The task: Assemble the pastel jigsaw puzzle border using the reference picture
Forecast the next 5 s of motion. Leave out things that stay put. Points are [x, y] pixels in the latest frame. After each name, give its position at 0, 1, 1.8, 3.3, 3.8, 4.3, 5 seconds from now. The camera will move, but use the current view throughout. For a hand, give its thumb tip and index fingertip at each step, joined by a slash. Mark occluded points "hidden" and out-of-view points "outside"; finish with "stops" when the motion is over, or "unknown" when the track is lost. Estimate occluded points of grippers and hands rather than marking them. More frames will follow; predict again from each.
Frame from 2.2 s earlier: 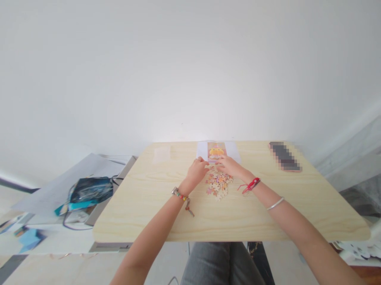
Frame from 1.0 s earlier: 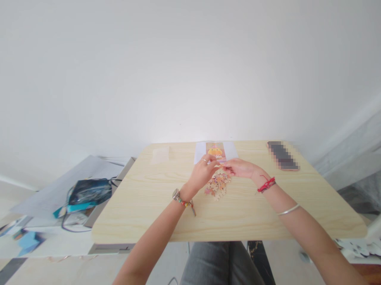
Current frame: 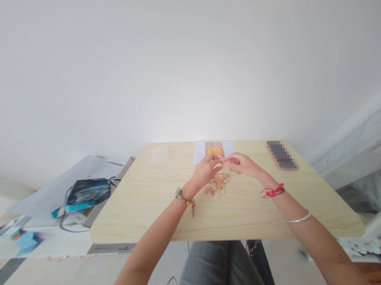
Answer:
pastel puzzle piece: hidden hidden [209, 166] [195, 170] hidden hidden hidden
left hand: [221, 167]/[223, 163] [193, 170]/[195, 168] [209, 169]/[208, 168] [192, 173]/[192, 171] [196, 171]/[196, 166] [204, 170]/[207, 168] [211, 164]/[212, 164]
right hand: [226, 165]/[224, 163] [207, 167]/[206, 168] [211, 168]/[209, 168] [194, 171]/[197, 173] [219, 167]/[216, 167] [211, 167]/[210, 168] [218, 166]/[214, 162]

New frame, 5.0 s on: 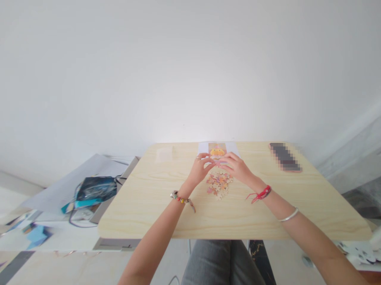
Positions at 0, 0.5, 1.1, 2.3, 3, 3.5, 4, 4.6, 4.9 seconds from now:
pink puzzle piece: [217, 163] [226, 162] [240, 167] hidden hidden hidden hidden hidden hidden
pink puzzle piece: hidden hidden hidden hidden [225, 166] [229, 165] [230, 167] [240, 169] [242, 171]
left hand: [214, 164]/[215, 165] [222, 163]/[223, 163] [236, 165]/[236, 166] [214, 171]/[217, 169] [222, 167]/[223, 166] [224, 168]/[225, 167] [224, 169]/[225, 169] [225, 168]/[228, 165] [207, 168]/[210, 167]
right hand: [221, 166]/[217, 163] [231, 165]/[227, 164] [243, 167]/[240, 169] [223, 169]/[222, 172] [227, 167]/[226, 171] [232, 168]/[229, 168] [231, 168]/[229, 170] [243, 169]/[242, 172] [246, 169]/[245, 173]

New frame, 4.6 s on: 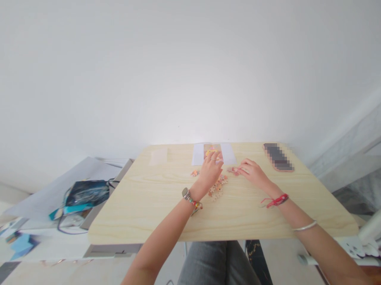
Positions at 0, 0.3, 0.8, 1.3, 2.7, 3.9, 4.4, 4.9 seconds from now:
left hand: [220, 169]/[223, 166] [202, 169]/[205, 168] [203, 172]/[206, 172] [209, 170]/[211, 168] [214, 165]/[217, 164] [193, 173]/[195, 173] [207, 168]/[207, 169] [207, 167]/[208, 168]
right hand: [237, 169]/[237, 173] [241, 170]/[240, 173] [214, 173]/[211, 173] [216, 169]/[214, 170] [221, 166]/[218, 164] [206, 174]/[206, 174] [213, 166]/[213, 169] [215, 169]/[212, 165]

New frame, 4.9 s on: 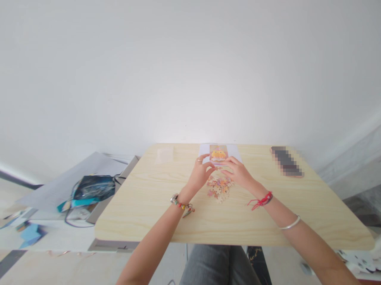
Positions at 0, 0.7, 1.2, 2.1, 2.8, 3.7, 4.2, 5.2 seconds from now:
pastel puzzle piece: [218, 168] [205, 169] hidden hidden hidden hidden hidden hidden
purple puzzle piece: hidden hidden hidden hidden [215, 170] [219, 172] [242, 173] hidden
left hand: [214, 168]/[214, 169] [201, 169]/[202, 170] [195, 172]/[196, 172] [207, 177]/[210, 177] [208, 174]/[211, 176] [215, 173]/[217, 173] [239, 169]/[239, 170] [203, 178]/[205, 179]
right hand: [222, 170]/[218, 166] [210, 170]/[209, 172] [213, 174]/[213, 177] unknown

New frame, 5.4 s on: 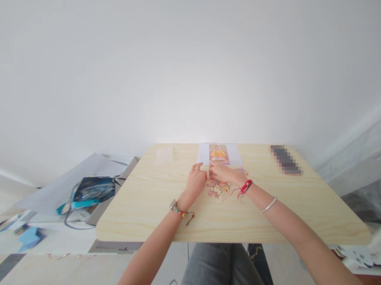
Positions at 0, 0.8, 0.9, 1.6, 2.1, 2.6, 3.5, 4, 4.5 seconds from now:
orange-pink puzzle piece: [208, 176] [209, 173] [209, 172] [242, 172] hidden hidden hidden hidden hidden
pastel puzzle piece: hidden hidden hidden hidden hidden hidden [212, 174] [199, 171] hidden
left hand: [204, 177]/[207, 180] [205, 172]/[206, 174] [206, 170]/[206, 172] [238, 167]/[238, 168] [204, 175]/[207, 172] [209, 178]/[212, 175] [208, 175]/[209, 174] [195, 173]/[196, 172] [195, 175]/[196, 171]
right hand: [208, 178]/[211, 178] [212, 175]/[212, 175] [212, 173]/[212, 174] [244, 171]/[243, 172] [226, 177]/[224, 177] [220, 176]/[219, 178] [216, 174]/[215, 175] [201, 172]/[202, 173] [219, 173]/[218, 175]

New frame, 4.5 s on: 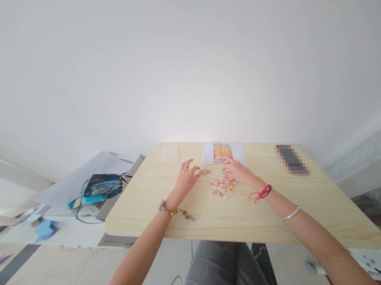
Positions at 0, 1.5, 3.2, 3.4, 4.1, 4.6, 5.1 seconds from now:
yellow-orange puzzle piece: hidden hidden hidden [229, 178] [227, 171] [202, 170] hidden
left hand: [199, 173]/[200, 170] [218, 173]/[219, 173] [222, 181]/[222, 178] [226, 179]/[226, 180] [222, 174]/[223, 173] [198, 170]/[200, 171] [199, 177]/[203, 174]
right hand: [224, 172]/[222, 173] [221, 171]/[222, 173] [231, 180]/[232, 181] [232, 179]/[233, 181] [230, 172]/[229, 173] [207, 169]/[206, 171] [223, 169]/[221, 170]

